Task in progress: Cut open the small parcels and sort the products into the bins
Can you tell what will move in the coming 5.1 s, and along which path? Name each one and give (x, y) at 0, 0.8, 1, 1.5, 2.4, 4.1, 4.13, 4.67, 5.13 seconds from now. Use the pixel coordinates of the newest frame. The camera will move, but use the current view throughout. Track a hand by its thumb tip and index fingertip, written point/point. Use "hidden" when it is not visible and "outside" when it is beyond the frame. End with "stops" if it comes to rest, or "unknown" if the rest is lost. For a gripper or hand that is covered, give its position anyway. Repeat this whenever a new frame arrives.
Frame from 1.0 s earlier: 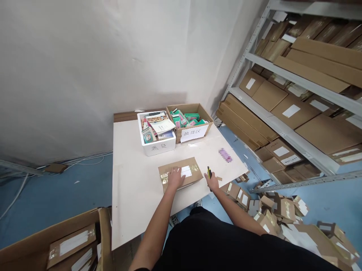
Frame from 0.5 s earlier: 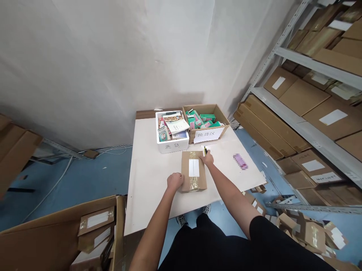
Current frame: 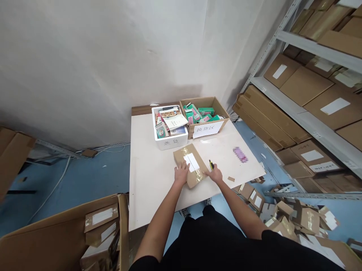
yellow and black utility knife: (213, 167) (217, 164) (215, 163) (218, 163) (213, 165) (195, 172) (196, 173) (180, 155) (193, 158)
left hand: (187, 178)/(190, 164) (203, 177)/(197, 164) (203, 177)/(197, 164) unknown
right hand: (204, 172)/(212, 167) (213, 161)/(214, 165) (211, 161)/(213, 164) (210, 162)/(215, 164) (207, 169)/(212, 167) (190, 166)/(190, 169) (191, 166)/(191, 169) (178, 155)/(180, 156) unknown

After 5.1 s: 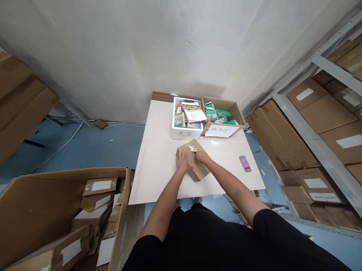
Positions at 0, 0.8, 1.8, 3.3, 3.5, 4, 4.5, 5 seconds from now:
small taped cardboard parcel: (194, 160) (200, 157) (205, 159) (209, 159) (207, 159) (209, 154) (210, 159) (209, 160)
yellow and black utility knife: (202, 154) (221, 164) (227, 161) (226, 151) (219, 169) (233, 149) (231, 165) (230, 162)
left hand: (194, 168)/(187, 153) (200, 165)/(190, 155) (211, 165)/(205, 157) (205, 164)/(200, 159) (201, 163)/(193, 158) (213, 167)/(211, 157) (220, 168)/(212, 160) (219, 168)/(212, 161)

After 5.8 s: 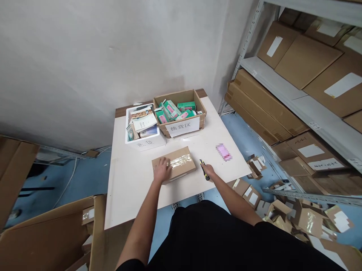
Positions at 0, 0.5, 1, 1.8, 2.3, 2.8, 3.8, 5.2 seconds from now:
small taped cardboard parcel: (174, 165) (173, 170) (171, 169) (172, 168) (173, 169) (168, 170) (150, 178) (141, 180)
pink and white book: hidden hidden hidden (174, 168) (174, 168) (174, 168) (156, 179) (147, 176)
translucent white wrapping sheet: hidden hidden (167, 169) (167, 169) (167, 169) (167, 169) (146, 179) (133, 179)
left hand: (173, 167)/(170, 161) (166, 174)/(154, 168) (157, 173)/(156, 178) (150, 175)/(149, 169) (163, 182)/(165, 185) (161, 193)/(161, 191) (146, 207)/(143, 206) (136, 203)/(134, 205)
right hand: (201, 164)/(203, 169) (196, 162)/(200, 158) unknown

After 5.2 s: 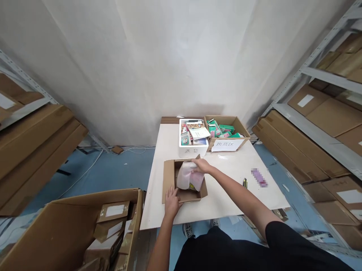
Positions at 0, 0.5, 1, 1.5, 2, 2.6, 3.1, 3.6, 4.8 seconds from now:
small taped cardboard parcel: (184, 181) (164, 180) (166, 179) stops
pink and white book: (193, 178) (206, 183) (206, 184) (204, 184) (205, 183) (213, 157) (229, 148) (232, 138) (222, 133)
translucent white wrapping sheet: (189, 175) (194, 177) (205, 180) (228, 180) (222, 190) stops
left hand: (183, 202)/(180, 203) (157, 201)/(161, 198) (178, 201)/(181, 193) (201, 191)/(198, 188) (207, 188)/(204, 188) (221, 170)/(215, 165) (234, 160)/(225, 149) unknown
right hand: (193, 172)/(192, 165) (210, 174)/(208, 166) (204, 193)/(202, 183) (235, 184)/(238, 175) (225, 198)/(219, 188) (233, 161)/(228, 156) (259, 158)/(252, 151) (261, 157)/(254, 148) (240, 151)/(238, 143)

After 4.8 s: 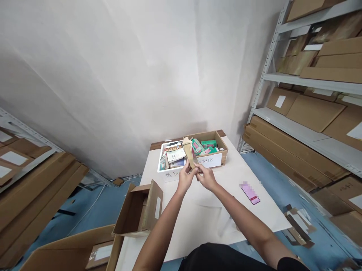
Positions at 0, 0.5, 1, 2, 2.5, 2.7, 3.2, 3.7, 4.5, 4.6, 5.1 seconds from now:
small taped cardboard parcel: (139, 210) (139, 210) (139, 210) (139, 210) (139, 210) (139, 210) (143, 209) (139, 222) (170, 203) (184, 199) outside
pink and white book: (189, 154) (185, 164) (173, 151) (175, 149) stops
translucent white wrapping sheet: (214, 215) (214, 215) (214, 215) (214, 215) (206, 211) (202, 205) (173, 189) (175, 197) (178, 209) (191, 208) outside
left hand: (197, 168)/(192, 157) (167, 171)/(169, 162) unknown
right hand: (194, 173)/(192, 165) (185, 170)/(188, 162) (178, 151)/(181, 145) (228, 221)/(226, 215) (209, 213)/(209, 211) unknown

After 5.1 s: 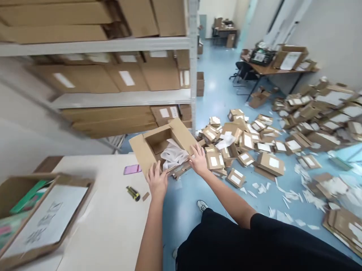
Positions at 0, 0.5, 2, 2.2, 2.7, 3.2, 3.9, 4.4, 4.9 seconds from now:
small taped cardboard parcel: (165, 149) (253, 123) hidden hidden hidden hidden hidden hidden hidden
translucent white wrapping sheet: (174, 155) (254, 129) hidden hidden hidden hidden hidden hidden hidden
left hand: (167, 174)/(169, 170) (234, 137)/(240, 131) outside outside unknown
right hand: (189, 161)/(186, 159) (260, 143)/(260, 137) outside outside unknown

